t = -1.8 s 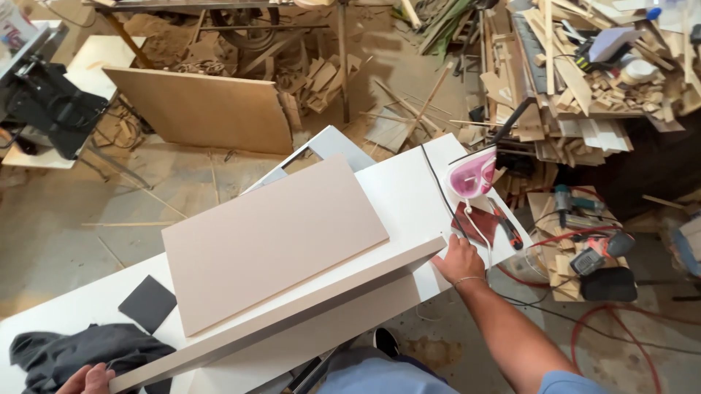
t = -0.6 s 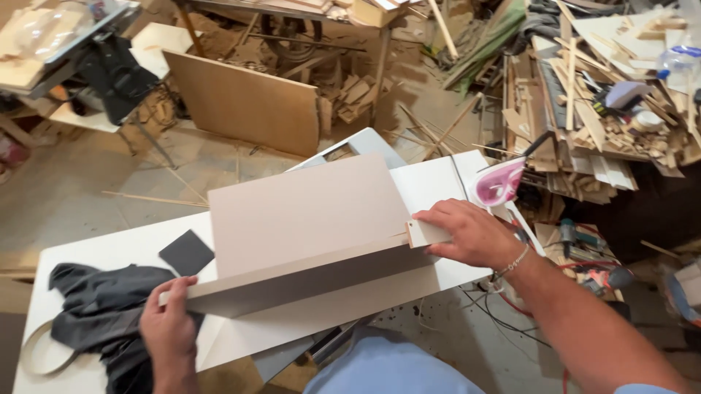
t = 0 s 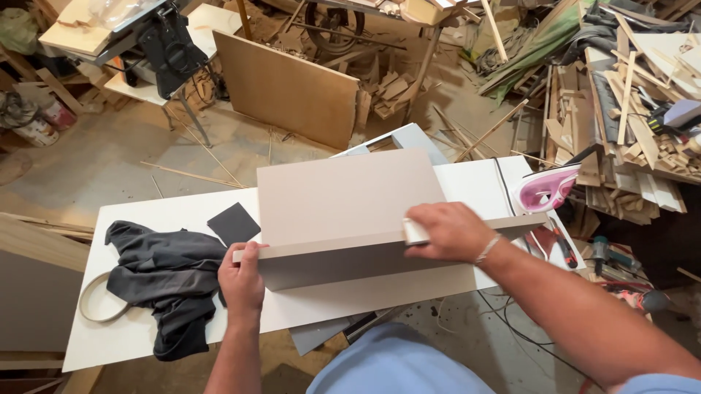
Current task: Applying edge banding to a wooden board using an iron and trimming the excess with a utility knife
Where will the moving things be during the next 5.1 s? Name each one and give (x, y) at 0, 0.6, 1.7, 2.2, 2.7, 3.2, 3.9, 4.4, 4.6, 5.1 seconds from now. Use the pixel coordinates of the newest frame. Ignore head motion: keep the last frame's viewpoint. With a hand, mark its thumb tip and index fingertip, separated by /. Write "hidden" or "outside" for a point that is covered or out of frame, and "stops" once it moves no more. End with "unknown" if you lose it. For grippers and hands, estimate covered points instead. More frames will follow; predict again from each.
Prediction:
small white wooden block: (419, 230) (397, 231) (380, 226) (252, 246) (230, 248) (234, 244) (273, 248) (275, 247) (244, 249) (296, 246)
long taupe edge-banded board: (378, 257) (368, 255) (390, 253) (402, 253) (408, 251) (408, 245) (407, 251) (410, 245) (407, 245) (407, 251)
left hand: (253, 242)/(261, 248) (249, 245)/(259, 244) (280, 263)/(262, 246) (280, 264)/(271, 262) (280, 265)/(276, 263) (284, 263)/(281, 264) (287, 263)/(275, 259) stops
right hand: (407, 255)/(409, 218) (387, 256)/(396, 222) (370, 250)/(377, 218) (242, 271)/(252, 234) (224, 276)/(237, 238) (234, 271)/(245, 237) (263, 276)/(274, 238) (268, 274)/(275, 238) (236, 275)/(246, 238) (292, 271)/(292, 229)

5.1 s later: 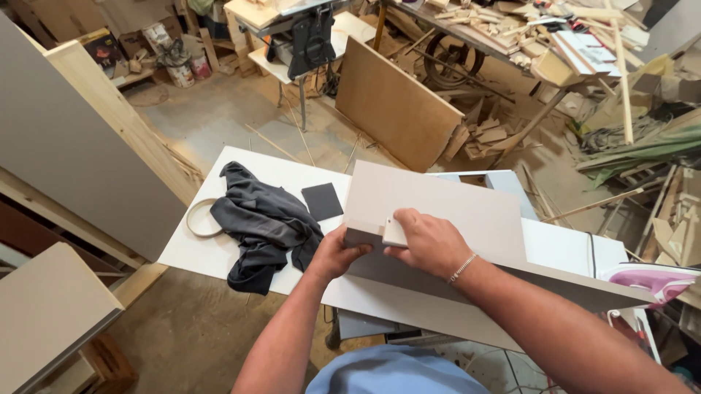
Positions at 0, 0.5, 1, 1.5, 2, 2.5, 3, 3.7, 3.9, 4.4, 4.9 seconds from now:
small white wooden block: (398, 233) (407, 240) (356, 221) (460, 241) (558, 261) (614, 271) (609, 278) (628, 289) (598, 282) (510, 258) (398, 237)
long taupe edge-banded board: (493, 280) (487, 279) (479, 274) (472, 273) (452, 273) (442, 271) (431, 276) (439, 273) (440, 271) (461, 271) (477, 271)
left hand: (375, 249)/(365, 238) (370, 260)/(365, 250) (362, 257)/(359, 249) (362, 256)/(362, 250) (356, 257)/(354, 252) (351, 257)/(349, 250) (342, 257)/(340, 251) (345, 255)/(343, 248) (353, 253)/(353, 246) (360, 251)/(358, 243) (363, 250)/(353, 249)
right hand: (387, 253)/(397, 218) (410, 264)/(404, 222) (363, 248)/(358, 205) (457, 269)/(461, 226) (546, 283)/(553, 242) (600, 297)/(605, 251) (614, 266)/(628, 283) (643, 275)/(650, 297) (613, 269)/(620, 290) (517, 248)/(528, 268) (397, 229)/(415, 236)

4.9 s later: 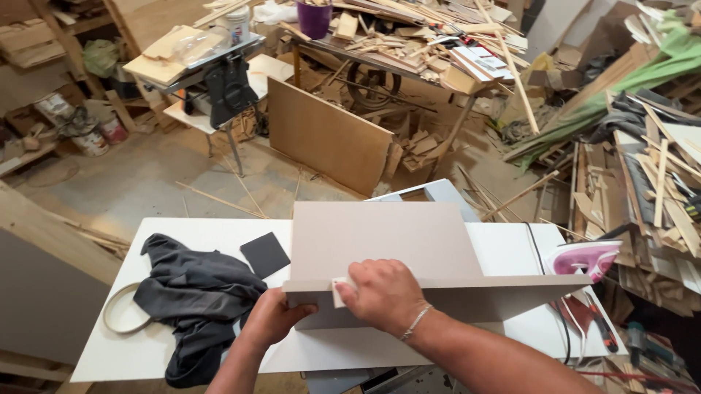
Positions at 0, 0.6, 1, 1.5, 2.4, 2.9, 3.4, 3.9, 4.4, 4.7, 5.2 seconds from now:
small white wooden block: (343, 292) (263, 293) (283, 297) (288, 298) (407, 282) (395, 279) (557, 262) (498, 270) (541, 267) (431, 270) (272, 288)
long taupe edge-banded board: (433, 301) (428, 303) (441, 304) (444, 302) (427, 302) (410, 300) (401, 302) (390, 298) (421, 306) (444, 300) (438, 299)
left hand: (313, 310)/(303, 311) (311, 309)/(297, 313) (313, 312)/(300, 315) (311, 314)/(294, 320) (314, 313)/(312, 305) (310, 310)/(306, 298) (306, 311)/(304, 301) (293, 312)/(279, 297) (308, 315)/(305, 302) (313, 313)/(307, 310) (311, 315)/(303, 308)
right hand: (339, 284)/(361, 286) (254, 289)/(282, 287) (278, 289)/(301, 290) (282, 292)/(303, 290) (404, 277)/(421, 282) (397, 272)/(414, 278) (554, 249)/(558, 273) (498, 263)/(510, 273) (551, 281)/(533, 263) (429, 264)/(436, 278) (261, 291)/(288, 284)

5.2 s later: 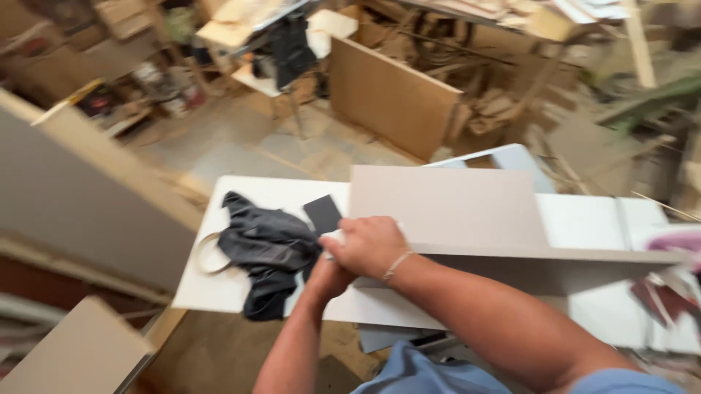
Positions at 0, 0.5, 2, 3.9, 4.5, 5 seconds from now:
small white wooden block: (333, 242) (480, 242) hidden hidden hidden hidden
long taupe edge-banded board: (498, 269) (480, 269) (507, 265) (459, 246) (461, 262) (461, 269)
crumpled black cloth: (267, 293) (267, 293) (267, 293) (267, 293) (267, 293) (293, 294)
left hand: (367, 271)/(360, 264) (369, 268)/(365, 262) (455, 266)/(453, 218) (240, 278)/(235, 283) (255, 242)/(259, 237) (264, 274)/(263, 278)
right hand: (323, 244)/(347, 240) (473, 236)/(495, 244) (659, 260)/(647, 278) (493, 247)/(497, 207) (484, 263)/(492, 222) (478, 267)/(488, 227)

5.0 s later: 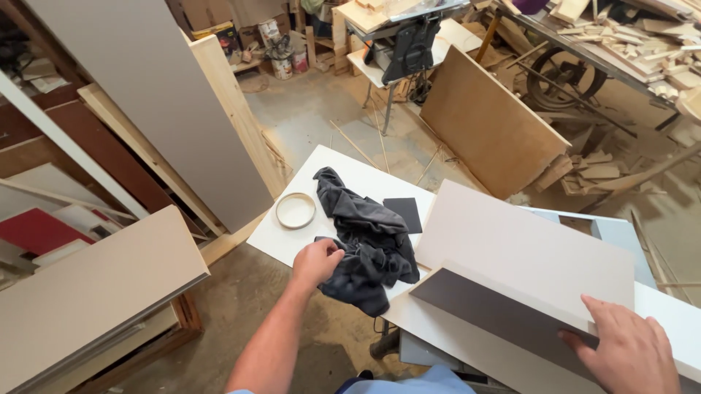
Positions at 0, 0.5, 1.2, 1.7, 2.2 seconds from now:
crumpled black cloth: (353, 280) (344, 273) (337, 264) (319, 244) (318, 248)
left hand: (340, 252)/(336, 255) (375, 276)/(359, 254) (320, 245)/(337, 236) (293, 199)/(297, 198) (348, 223)/(345, 213)
right hand: (564, 334)/(589, 298) (564, 339)/(609, 307) stops

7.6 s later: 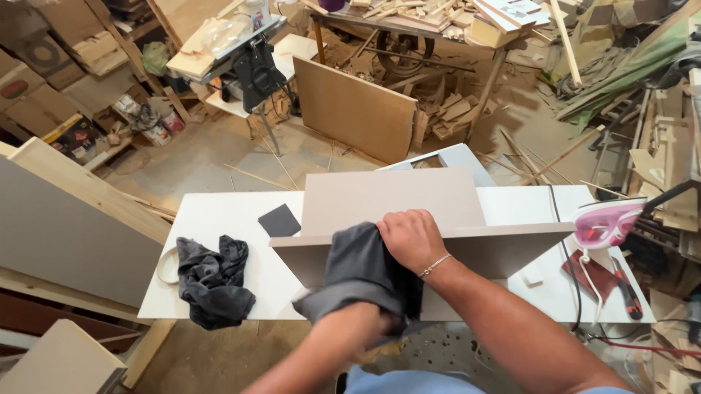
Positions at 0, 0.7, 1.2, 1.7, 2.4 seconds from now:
long taupe edge-banded board: (427, 255) (423, 248) (398, 255) (413, 254) (412, 246)
dark gray cloth with lighter band: hidden (385, 271) (440, 271) (543, 267) (410, 280)
right hand: (379, 222)/(392, 230) (340, 221)/(349, 229) (410, 219)/(428, 235) (530, 200)/(543, 212) (383, 203)/(385, 197)

